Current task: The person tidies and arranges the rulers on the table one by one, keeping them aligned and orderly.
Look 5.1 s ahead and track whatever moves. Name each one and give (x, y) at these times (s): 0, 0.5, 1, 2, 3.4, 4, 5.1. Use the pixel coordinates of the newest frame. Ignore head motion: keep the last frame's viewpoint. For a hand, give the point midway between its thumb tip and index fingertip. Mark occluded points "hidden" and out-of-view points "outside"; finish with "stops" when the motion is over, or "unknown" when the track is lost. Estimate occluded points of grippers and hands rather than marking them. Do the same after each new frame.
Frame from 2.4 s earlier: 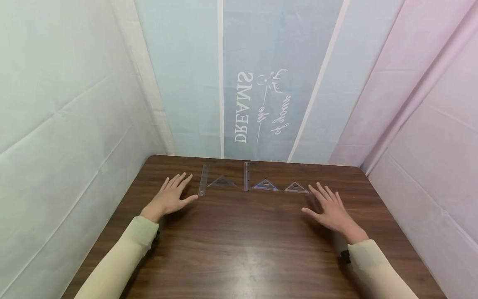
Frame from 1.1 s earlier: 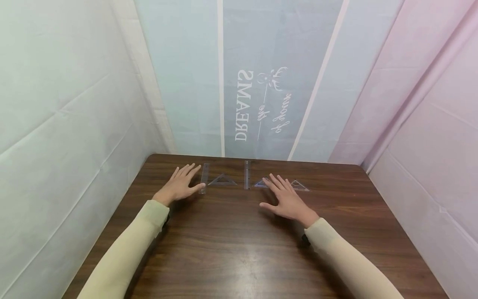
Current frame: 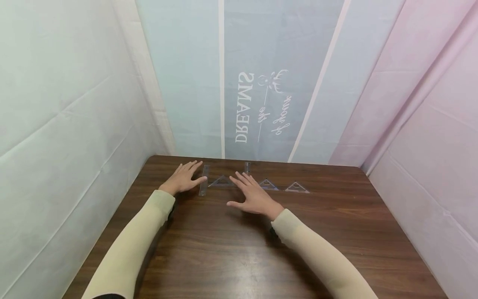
right hand: (232, 192) (218, 193) (210, 196) (205, 195) stops

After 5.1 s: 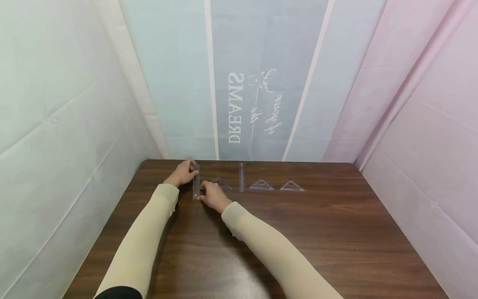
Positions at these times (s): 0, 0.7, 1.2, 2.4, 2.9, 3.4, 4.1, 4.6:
clear straight ruler: (196, 182) (197, 181) (199, 182) (205, 193) (205, 197) (204, 207) (200, 220) (193, 224)
left hand: (198, 168) (196, 167) (198, 167) (203, 182) (203, 188) (203, 197) (200, 208) (195, 212)
right hand: (201, 195) (202, 195) (205, 195) (211, 207) (212, 214) (211, 224) (206, 239) (198, 244)

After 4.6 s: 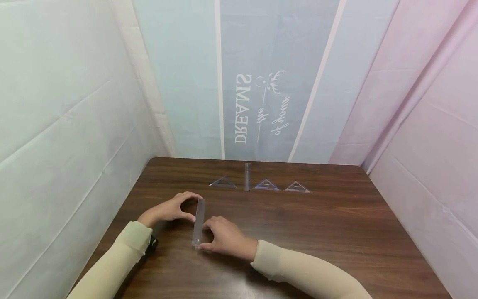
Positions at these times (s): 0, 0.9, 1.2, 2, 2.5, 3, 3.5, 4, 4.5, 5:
right hand: (203, 242) (196, 243) (196, 244) (196, 245) (197, 245) (198, 245) (202, 237) (221, 216) (240, 200) (251, 191)

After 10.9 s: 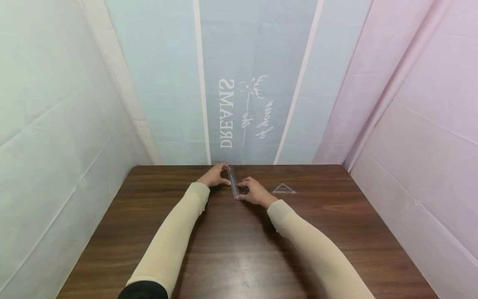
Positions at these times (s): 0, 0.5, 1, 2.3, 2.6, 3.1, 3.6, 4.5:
blue-tinted straight ruler: (233, 182) (233, 182) (231, 183) (217, 205) (214, 211) (208, 221) (201, 228) (197, 232)
left hand: (232, 175) (231, 175) (229, 175) (216, 195) (212, 201) (206, 210) (201, 217) (198, 222)
right hand: (240, 193) (239, 192) (237, 194) (223, 219) (219, 226) (213, 237) (206, 247) (201, 251)

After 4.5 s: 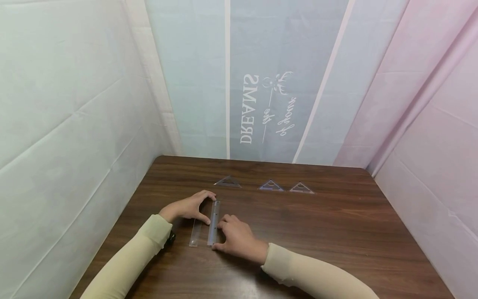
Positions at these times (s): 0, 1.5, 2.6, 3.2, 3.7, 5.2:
left hand: (215, 213) (215, 214) (221, 192) (224, 183) stops
right hand: (217, 240) (217, 243) (227, 216) (235, 195) (237, 188) (237, 188)

